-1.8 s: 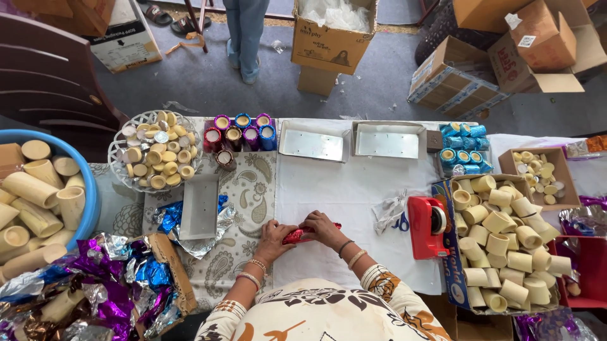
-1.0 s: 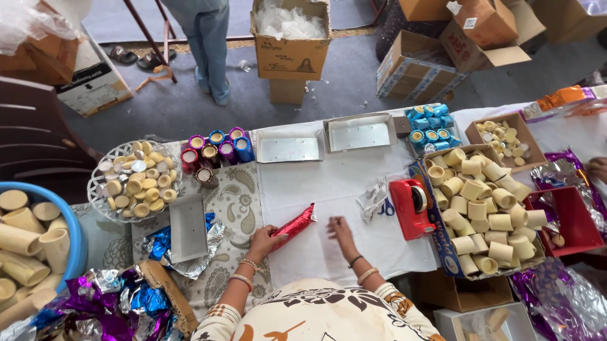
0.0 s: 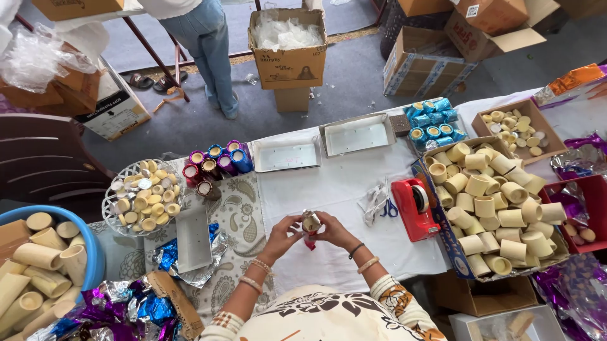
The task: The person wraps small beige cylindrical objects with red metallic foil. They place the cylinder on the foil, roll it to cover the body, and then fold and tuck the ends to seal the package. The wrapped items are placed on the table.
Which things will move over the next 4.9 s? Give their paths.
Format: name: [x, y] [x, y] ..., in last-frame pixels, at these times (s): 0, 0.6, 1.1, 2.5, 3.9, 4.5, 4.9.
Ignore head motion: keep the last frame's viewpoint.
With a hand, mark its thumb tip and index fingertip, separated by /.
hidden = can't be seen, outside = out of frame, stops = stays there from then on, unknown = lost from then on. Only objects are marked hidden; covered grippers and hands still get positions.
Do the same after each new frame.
left hand: [304, 235]/[304, 218] [307, 228]/[308, 221] [306, 232]/[308, 217] [303, 233]/[308, 228] stops

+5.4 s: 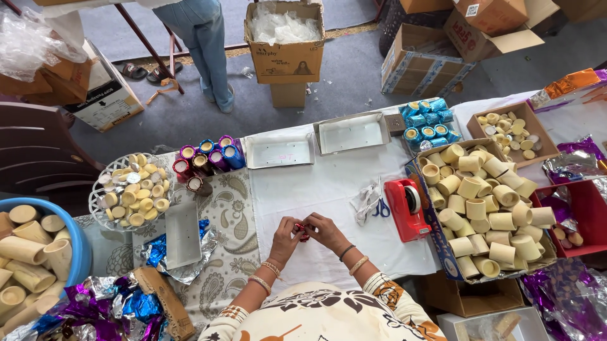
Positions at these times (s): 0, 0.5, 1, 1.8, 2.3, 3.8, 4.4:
cylinder wrapped in red foil: [301, 230] [303, 230] [303, 228] [306, 228] [302, 225] [297, 211] [297, 213]
left hand: [303, 233]/[301, 222] [302, 234]/[303, 230] [297, 243]/[303, 232] [300, 250]/[303, 226] [302, 235]/[296, 213] [290, 230]/[296, 207] [292, 232]/[296, 209]
right hand: [305, 230]/[304, 223] [305, 230]/[306, 225] [304, 225]/[306, 220] [307, 229]/[307, 219] [305, 226]/[305, 217] [428, 218]/[431, 217] [423, 224]/[426, 225]

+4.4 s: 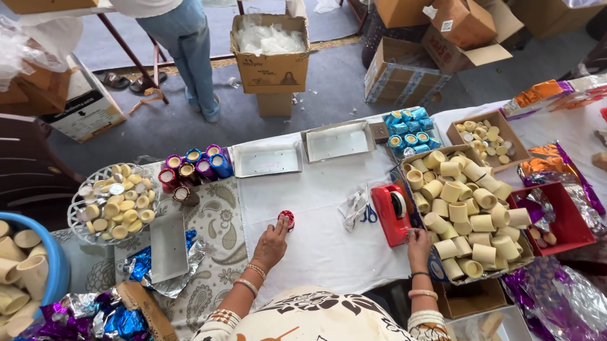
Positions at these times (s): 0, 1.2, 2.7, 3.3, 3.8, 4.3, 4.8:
left hand: [280, 240]/[285, 217] [281, 240]/[285, 219] [279, 238]/[286, 219] [275, 239]/[276, 221] [279, 239]/[281, 220] [275, 223]/[284, 221] [278, 218]/[281, 216]
right hand: [409, 228]/[412, 230] [411, 237]/[409, 237] [287, 215]/[289, 213] [287, 214]/[293, 207] [287, 214]/[292, 213] [287, 214]/[290, 211] [288, 214]/[287, 209]

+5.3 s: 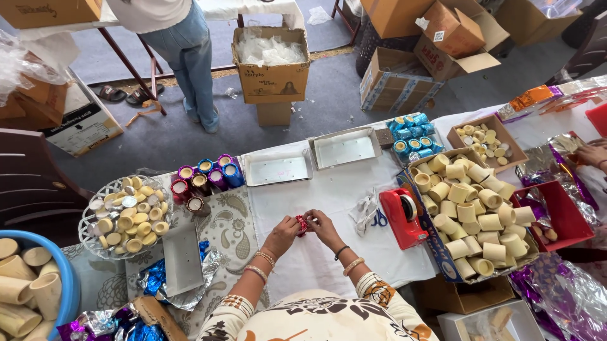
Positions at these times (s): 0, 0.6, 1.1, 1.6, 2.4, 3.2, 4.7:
right hand: [304, 222]/[304, 218] [346, 224]/[348, 218] [419, 235]/[423, 232] [418, 230]/[421, 229] [420, 239]/[422, 239] [336, 237]/[337, 237] [300, 228]/[304, 222]

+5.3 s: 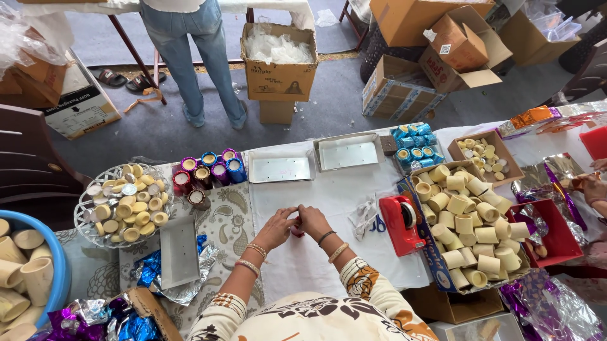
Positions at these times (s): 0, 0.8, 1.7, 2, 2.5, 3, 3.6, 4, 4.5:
left hand: [287, 230]/[298, 225] [296, 225]/[292, 214] [297, 224]/[293, 211] [291, 225]/[288, 215] [295, 240]/[292, 222] [293, 233]/[288, 223] [294, 234]/[290, 218] [295, 235]/[297, 220] [296, 231]/[294, 223]
right hand: [297, 225]/[302, 214] [300, 228]/[305, 216] [324, 224]/[317, 230] [313, 224]/[314, 217] [296, 237]/[302, 218] [297, 235]/[304, 218] [299, 231]/[304, 222] [306, 228]/[302, 220] [300, 236]/[300, 223]

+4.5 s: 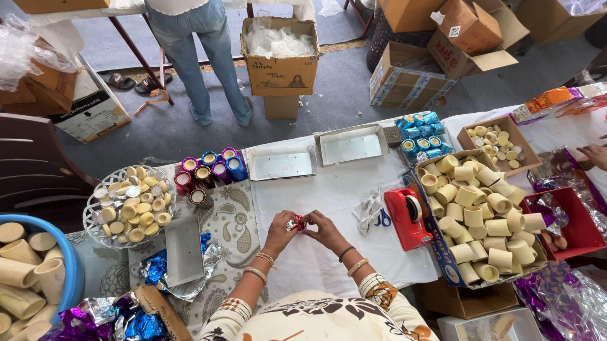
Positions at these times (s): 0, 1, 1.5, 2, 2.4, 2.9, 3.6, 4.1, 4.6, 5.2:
right hand: [301, 233]/[302, 219] [296, 229]/[298, 216] [299, 223]/[297, 218] [303, 234]/[301, 227] [300, 231]/[299, 230] [308, 222]/[302, 218] [299, 220]/[299, 216] [304, 228]/[304, 225] stops

